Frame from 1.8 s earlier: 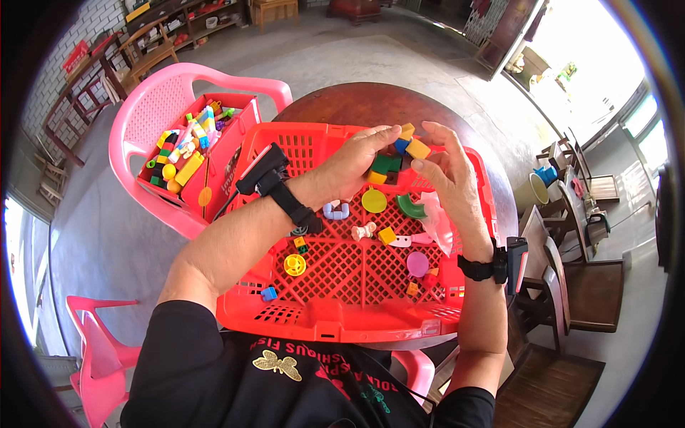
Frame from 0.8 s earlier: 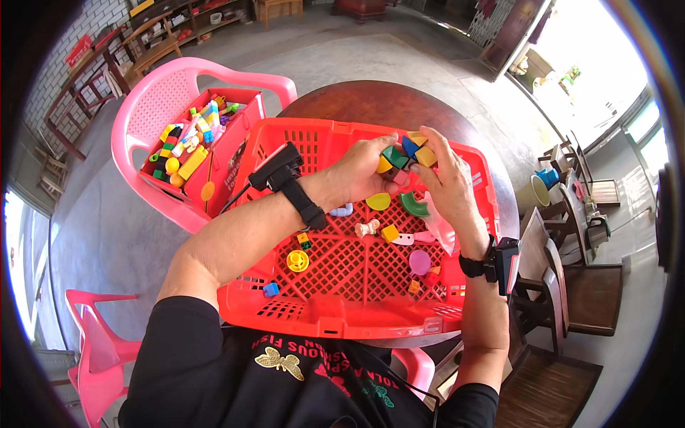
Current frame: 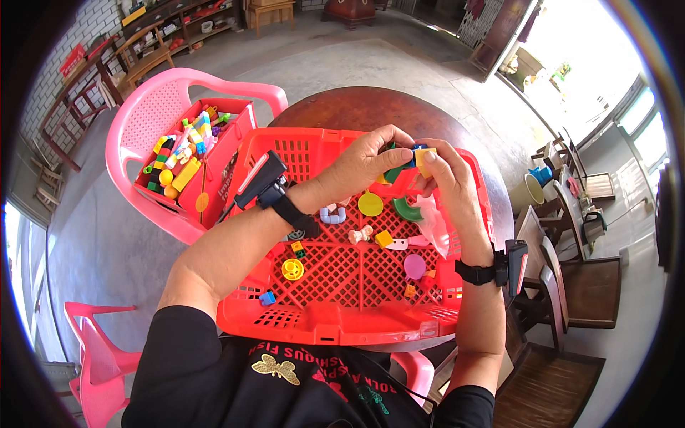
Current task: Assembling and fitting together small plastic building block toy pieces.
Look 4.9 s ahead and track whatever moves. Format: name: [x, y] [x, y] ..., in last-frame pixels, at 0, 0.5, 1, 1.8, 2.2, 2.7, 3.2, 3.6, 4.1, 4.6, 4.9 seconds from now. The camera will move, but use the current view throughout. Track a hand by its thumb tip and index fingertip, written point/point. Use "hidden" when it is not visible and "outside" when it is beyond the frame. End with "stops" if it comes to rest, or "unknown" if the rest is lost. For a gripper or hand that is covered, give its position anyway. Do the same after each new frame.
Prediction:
green, blue and yellow block assembly: [406, 162] [406, 157] [409, 157] [412, 154] [414, 152] [409, 158] [398, 164] [395, 168] [406, 181] [406, 174] [404, 169]
small blue block with yellow wedge: [421, 150] [424, 148] [428, 150] [435, 151] [437, 149] [419, 142] [398, 143] [398, 150] [435, 152] [426, 150] [424, 147]
left hand: [406, 144]/[413, 145] [413, 167]/[417, 143] [416, 165]/[421, 147] [420, 176]/[426, 142] [419, 168]/[426, 136] [401, 132]/[418, 138] [387, 132]/[410, 152] [387, 135]/[405, 153] [406, 158]/[415, 170] [407, 163]/[415, 159] [403, 157]/[411, 154]
right hand: [429, 154]/[421, 145] [430, 160]/[423, 143] [425, 171]/[427, 145] [431, 187]/[437, 138] [423, 179]/[435, 137] [440, 159]/[440, 127] [408, 167]/[415, 140] [408, 168]/[416, 140] [433, 155]/[441, 151] [432, 155]/[432, 142] [432, 155]/[431, 139]

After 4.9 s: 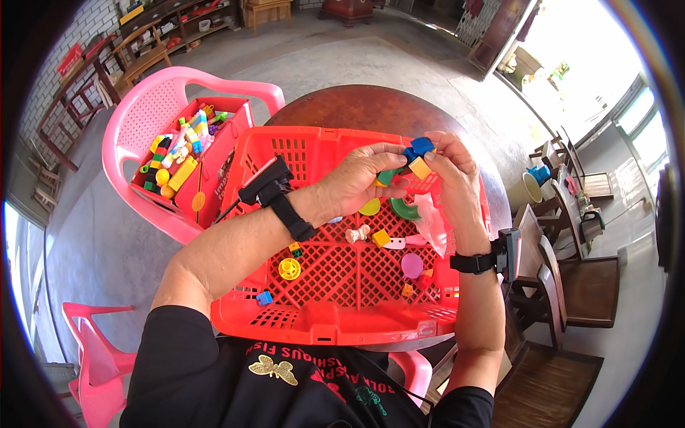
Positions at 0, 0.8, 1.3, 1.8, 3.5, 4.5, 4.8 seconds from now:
green, blue and yellow block assembly: [402, 168] [395, 169] [395, 171] [391, 162] [400, 177] [400, 182] [396, 177]
small blue block with yellow wedge: [423, 146] [418, 151] [421, 152] [415, 135] [426, 149] [418, 164] [413, 162]
left hand: [401, 156]/[409, 153] [396, 149]/[405, 151] [401, 156]/[408, 157] [393, 141]/[401, 140] [406, 160]/[410, 159] [405, 166]/[412, 167] [402, 159]/[409, 161]
right hand: [431, 153]/[430, 137] [423, 162]/[422, 143] [431, 164]/[423, 146] [430, 151]/[434, 135] [434, 162]/[430, 142] [432, 172]/[420, 155] [428, 170]/[416, 150]

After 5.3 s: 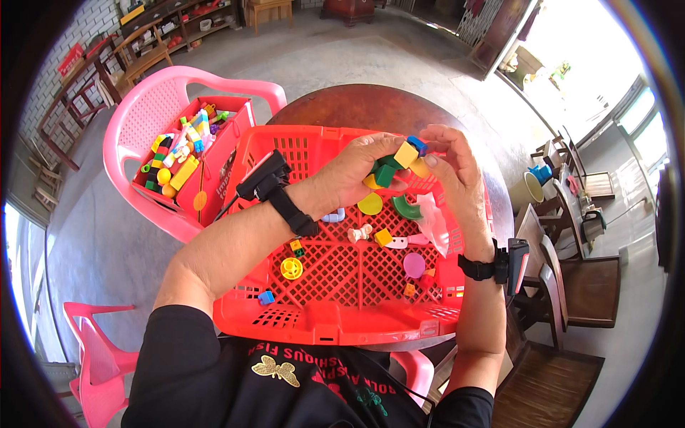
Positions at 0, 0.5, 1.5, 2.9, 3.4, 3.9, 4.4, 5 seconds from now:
green, blue and yellow block assembly: [393, 167] [396, 173] [425, 158] [413, 174] [423, 174] [421, 177] [417, 179] [415, 183]
small blue block with yellow wedge: [410, 151] [411, 157] [377, 284] [403, 124] [414, 136] [413, 134] [410, 134] [415, 134]
left hand: [396, 135]/[413, 148] [391, 134]/[407, 146] [395, 139]/[403, 148] [405, 134]/[411, 106] [399, 123]/[421, 120] stops
right hand: [424, 160]/[430, 129] [416, 168]/[416, 143] [429, 147]/[426, 135] [413, 165]/[419, 150] [429, 159]/[420, 139] [423, 161]/[414, 141] [424, 166]/[410, 142] [422, 168]/[414, 143]

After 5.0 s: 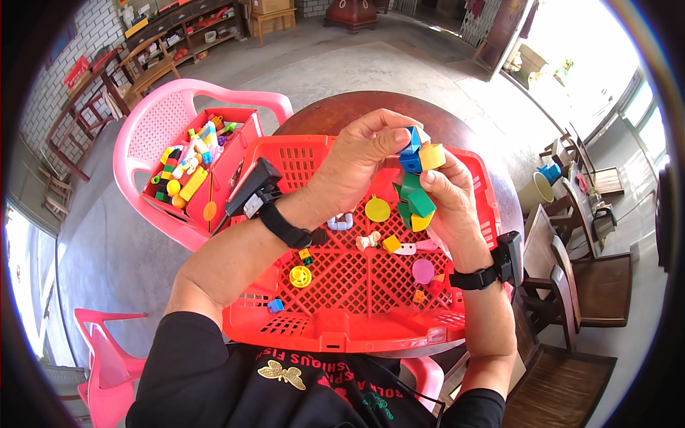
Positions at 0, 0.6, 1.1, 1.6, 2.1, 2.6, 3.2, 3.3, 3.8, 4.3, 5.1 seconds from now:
green, blue and yellow block assembly: [418, 189] [425, 195] [430, 186] [433, 180] [425, 184] [424, 181] [418, 192] [418, 195] [410, 187] [410, 171] [399, 206]
small blue block with yellow wedge: [412, 140] [416, 144] [420, 144] [417, 142] [417, 147] [413, 151] [413, 163] [418, 166] [407, 149] [408, 146] [381, 192]
left hand: [402, 131]/[417, 128] [415, 142]/[423, 131] [416, 148]/[422, 136] [418, 158]/[411, 150] [413, 158]/[409, 149] [408, 162]/[410, 144] [406, 180]/[409, 151] [409, 180]/[412, 152] [407, 162]/[404, 157] [401, 158]/[405, 168] [302, 201]/[295, 194]
right hand: [424, 174]/[416, 149] [433, 182]/[422, 150] [429, 172]/[428, 156] [432, 175]/[430, 146] [430, 181]/[427, 152] [436, 179]/[435, 153] [438, 185]/[434, 160] [429, 189]/[426, 167] [414, 176]/[412, 162] [421, 162]/[416, 159] [405, 198]/[408, 185]

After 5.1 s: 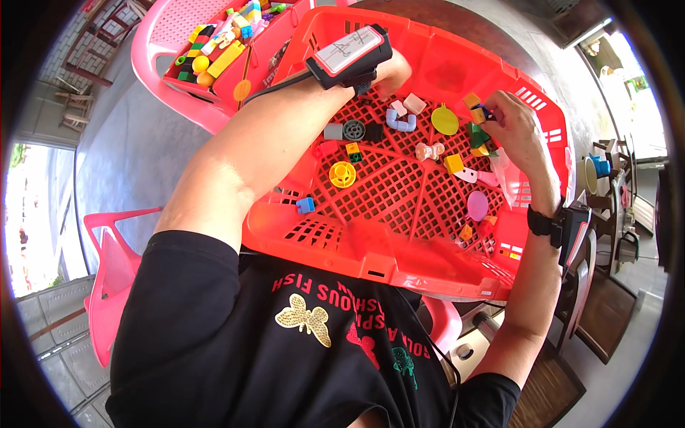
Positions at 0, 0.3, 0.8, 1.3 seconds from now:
green, blue and yellow block assembly: [478, 128] [479, 125] [483, 102] [479, 114]
small blue block with yellow wedge: [472, 103] [473, 94] [495, 77] [493, 85]
left hand: [364, 92]/[356, 82] [359, 104]/[355, 93] [466, 72]/[464, 62] [508, 73]/[509, 79]
right hand: [488, 122]/[494, 109] [491, 116]/[491, 95] [496, 106]/[504, 90] [490, 105]/[507, 77]

